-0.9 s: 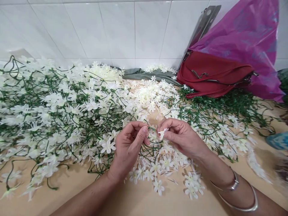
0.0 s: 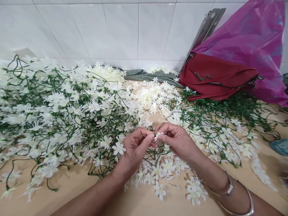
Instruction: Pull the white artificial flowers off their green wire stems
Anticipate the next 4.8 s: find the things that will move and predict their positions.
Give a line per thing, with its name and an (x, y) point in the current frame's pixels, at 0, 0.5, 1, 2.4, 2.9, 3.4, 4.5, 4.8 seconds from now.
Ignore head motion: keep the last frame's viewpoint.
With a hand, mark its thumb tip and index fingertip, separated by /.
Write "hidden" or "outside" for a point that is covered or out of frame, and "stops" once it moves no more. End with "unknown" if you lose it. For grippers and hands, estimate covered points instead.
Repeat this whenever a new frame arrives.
small white artificial flower: (158, 136) (158, 136) (157, 131) (162, 128) (153, 130) (150, 130) hidden hidden
left hand: (156, 135)/(155, 139) (156, 136)/(154, 141) (157, 133)/(154, 136) (154, 134)/(156, 127) (153, 132)/(151, 132) (150, 130)/(149, 132) (148, 131)/(152, 126) (150, 133)/(155, 128)
right hand: (157, 136)/(159, 136) (155, 137)/(158, 137) (159, 135)/(158, 131) (164, 125)/(162, 126) (169, 119)/(170, 122) (160, 125)/(158, 127) (154, 129)/(157, 127) (156, 129)/(154, 124)

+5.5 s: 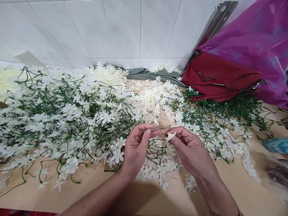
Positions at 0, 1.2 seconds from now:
green wire stem with white flowers: (153, 144) (144, 149)
small white artificial flower: (171, 136) (154, 142)
left hand: (151, 130)/(155, 128) (145, 139)/(147, 139)
right hand: (170, 135)/(170, 136) (153, 141)/(155, 143)

